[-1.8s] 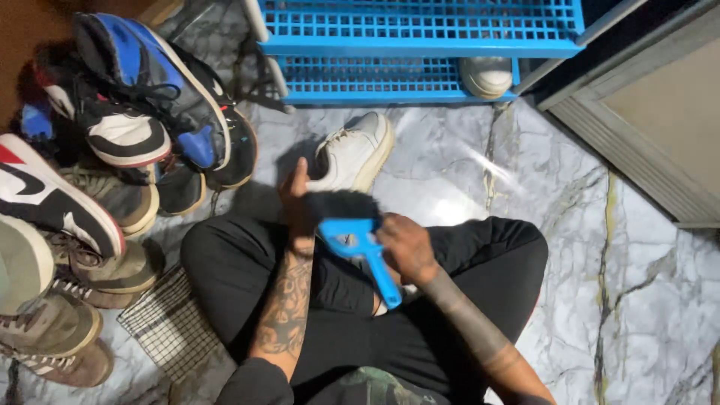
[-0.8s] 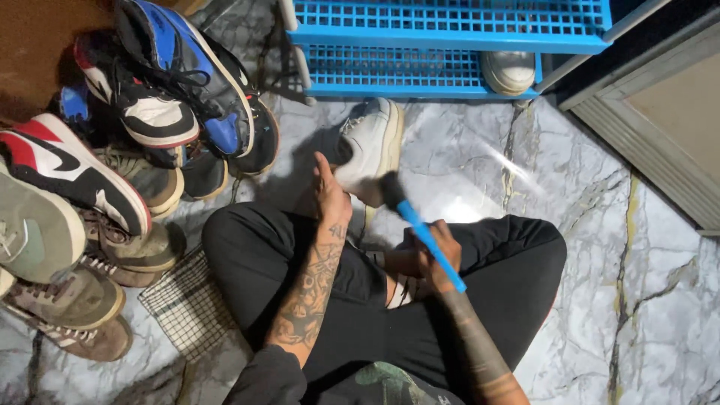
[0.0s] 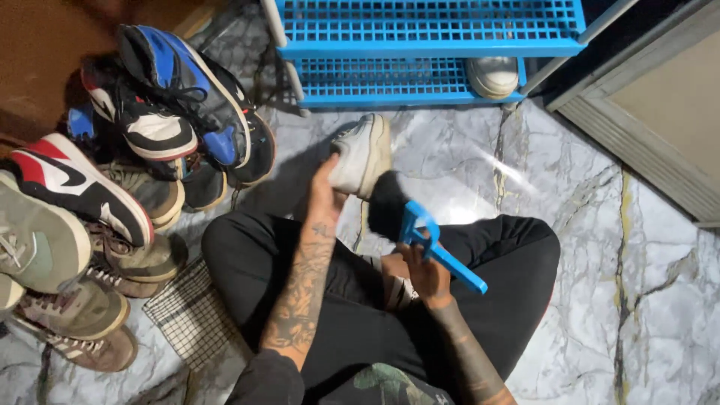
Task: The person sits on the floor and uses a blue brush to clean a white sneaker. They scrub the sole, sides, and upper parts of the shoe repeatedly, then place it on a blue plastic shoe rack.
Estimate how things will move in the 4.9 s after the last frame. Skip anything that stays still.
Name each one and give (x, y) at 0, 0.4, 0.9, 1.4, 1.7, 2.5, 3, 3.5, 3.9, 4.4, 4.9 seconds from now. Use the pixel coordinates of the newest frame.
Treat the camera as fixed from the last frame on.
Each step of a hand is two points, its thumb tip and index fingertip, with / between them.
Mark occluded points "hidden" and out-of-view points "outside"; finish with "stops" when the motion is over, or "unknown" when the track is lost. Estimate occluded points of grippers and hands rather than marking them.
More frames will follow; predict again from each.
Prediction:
white sneaker: (361, 155) (363, 170) (363, 160) (383, 182) (383, 181) (381, 180) (395, 180) (409, 193) (407, 205) (396, 182) (393, 176)
blue brush with black bristles: (419, 228) (442, 190) (431, 175) (458, 175) (485, 159) (491, 162) (505, 163) (512, 176) (509, 171) (500, 166) (508, 166)
left hand: (336, 148)/(348, 151) (333, 170)/(328, 171) (324, 167)/(321, 167) (351, 181)/(348, 185) (340, 172)/(339, 174) (338, 178)/(334, 198) (355, 194)/(332, 187) (368, 188)/(357, 160) (379, 199)/(364, 185) (381, 189)/(351, 161) (372, 182)/(341, 158)
right hand: (408, 243)/(401, 237) (432, 220)/(442, 225) (415, 201)/(420, 210) (448, 194)/(455, 198) (461, 176)/(464, 183) (461, 177)/(474, 186) (473, 178)/(489, 178) (499, 184)/(523, 181) (495, 185)/(518, 180) (476, 180)/(500, 172) (482, 179)/(494, 178)

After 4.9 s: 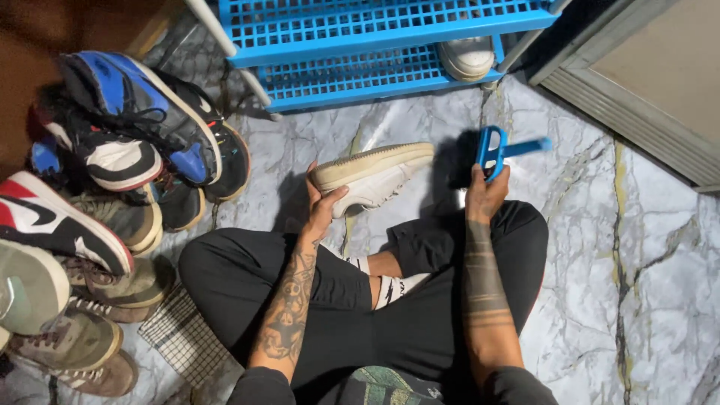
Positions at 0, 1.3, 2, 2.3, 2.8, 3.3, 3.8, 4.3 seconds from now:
white sneaker: (371, 178) (368, 178) (355, 177) (372, 167) (378, 173) (366, 166) (377, 157) (373, 163)
blue brush with black bristles: (492, 154) (437, 157) (385, 172) (382, 171) (459, 155) (420, 167) (402, 179) (409, 172)
left hand: (349, 188)/(316, 164) (340, 181)/(326, 181) (358, 208)/(340, 187) (379, 205)/(343, 169) (374, 203)/(342, 169) (350, 181)/(341, 179) (351, 185)/(338, 176) (365, 195)/(337, 170)
right hand: (465, 170)/(478, 168) (435, 181)/(438, 186) (390, 198)/(393, 200) (395, 203)/(396, 199) (440, 177)/(446, 179) (419, 186)/(433, 192) (411, 189)/(424, 192) (417, 185)/(430, 192)

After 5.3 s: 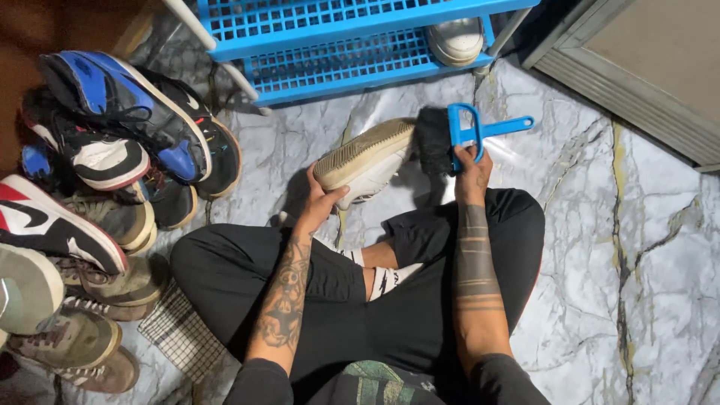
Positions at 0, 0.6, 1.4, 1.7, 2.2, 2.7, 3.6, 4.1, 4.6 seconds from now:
white sneaker: (364, 162) (360, 155) (376, 145) (372, 148) (366, 148) (357, 147) (341, 158) (343, 153) (356, 153)
blue brush with black bristles: (465, 136) (380, 167) (362, 174) (458, 138) (455, 135) (460, 137) (417, 150) (406, 143) (460, 135)
left hand: (354, 185)/(320, 158) (351, 177)/(319, 157) (347, 180)/(319, 159) (340, 174)/(313, 169) (347, 178)/(308, 166) (330, 177)/(297, 161) (309, 165)/(299, 167) (306, 164)/(311, 177) (316, 167)/(302, 169)
right hand: (458, 147)/(470, 156) (398, 183)/(402, 180) (379, 191)/(385, 194) (430, 157)/(438, 168) (429, 153)/(440, 164) (434, 155)/(441, 165) (414, 160)/(422, 170) (408, 157)/(416, 166) (433, 151)/(439, 159)

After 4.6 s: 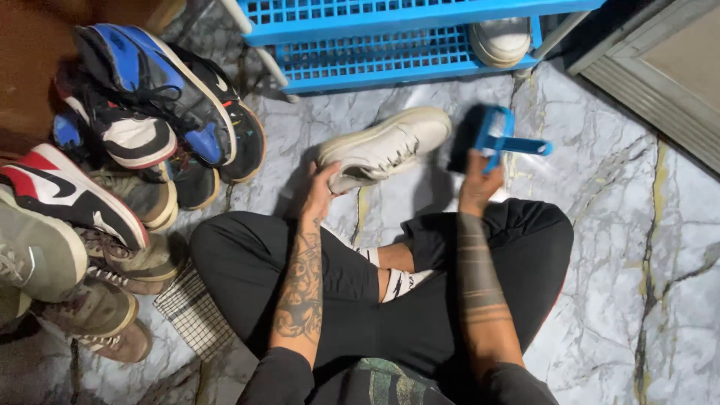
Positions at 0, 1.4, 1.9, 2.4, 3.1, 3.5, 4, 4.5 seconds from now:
white sneaker: (381, 149) (390, 150) (393, 153) (378, 155) (396, 152) (390, 146) (401, 150) (400, 146)
blue brush with black bristles: (494, 139) (411, 152) (485, 138) (445, 142) (492, 140) (398, 156) (506, 141) (502, 138)
left hand: (340, 159)/(325, 159) (374, 176)/(334, 136) (376, 177)/(338, 140) (370, 173)/(332, 145) (367, 173)/(331, 150) (378, 176)/(339, 144) (379, 179)/(339, 138) (376, 174)/(334, 137)
right hand: (463, 153)/(468, 163) (423, 180)/(428, 183) (470, 158)/(476, 165) (438, 166)/(444, 169) (481, 156)/(487, 159) (420, 182)/(418, 180) (477, 158)/(486, 164) (471, 156)/(476, 158)

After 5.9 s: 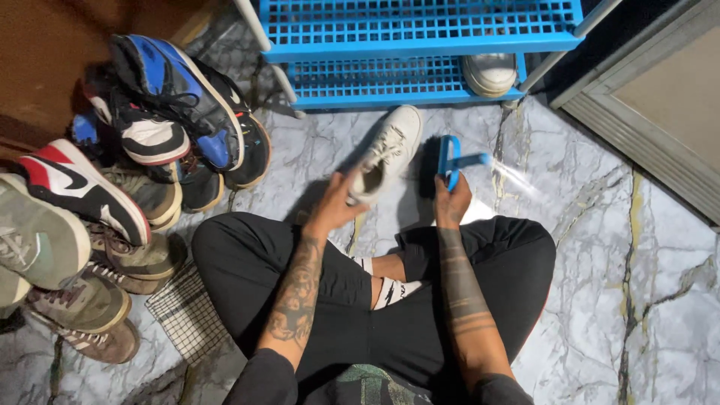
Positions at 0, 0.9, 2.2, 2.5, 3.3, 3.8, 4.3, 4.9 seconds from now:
white sneaker: (386, 153) (361, 149) (372, 179) (372, 185) (361, 168) (374, 174) (387, 186) (368, 194)
blue brush with black bristles: (450, 163) (468, 184) (474, 187) (461, 198) (438, 158) (413, 196) (473, 170) (441, 173)
left hand: (368, 207)/(355, 171) (355, 131)/(351, 140) (350, 160)/(356, 154) (359, 159)/(362, 148) (339, 146)/(354, 150) (365, 159)/(372, 161) (369, 166)/(379, 164) (338, 176)/(354, 171)
right hand: (432, 179)/(440, 181) (457, 199)/(467, 203) (468, 214)/(482, 190) (455, 204)/(462, 190) (441, 126)/(448, 143) (426, 156)/(443, 168) (489, 151)/(499, 167) (452, 147)/(455, 163)

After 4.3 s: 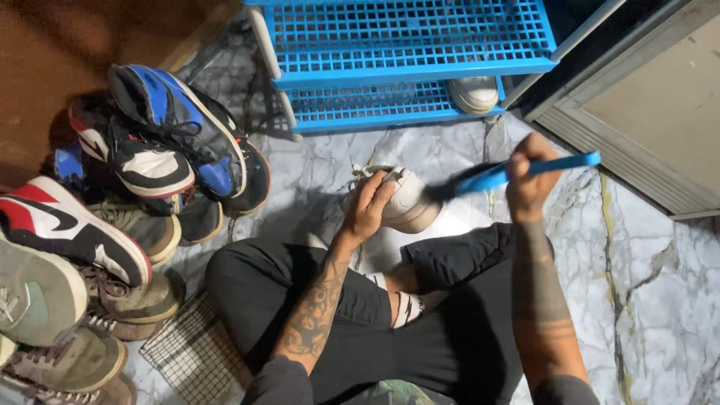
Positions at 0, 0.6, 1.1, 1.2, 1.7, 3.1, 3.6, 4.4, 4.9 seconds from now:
white sneaker: (405, 200) (380, 210) (365, 206) (352, 209) (349, 219) (389, 192) (380, 180) (390, 168) (390, 176)
blue brush with black bristles: (489, 179) (458, 184) (453, 181) (428, 198) (414, 210) (455, 186) (449, 189) (392, 194) (393, 208)
left hand: (388, 183)/(393, 180) (349, 195)/(364, 189) (321, 188)/(340, 183) (310, 188)/(332, 187) (319, 177)/(328, 187) (370, 228)/(354, 194) (347, 188)/(336, 176) (346, 183)/(338, 172) (350, 186)/(342, 172)
right hand: (505, 161)/(512, 175) (467, 160)/(470, 174) (470, 168)/(463, 189) (455, 169)/(447, 192) (426, 198)/(428, 206) (455, 186)/(458, 191) (446, 188)/(448, 190) (409, 197)/(411, 191) (410, 199)/(418, 195)

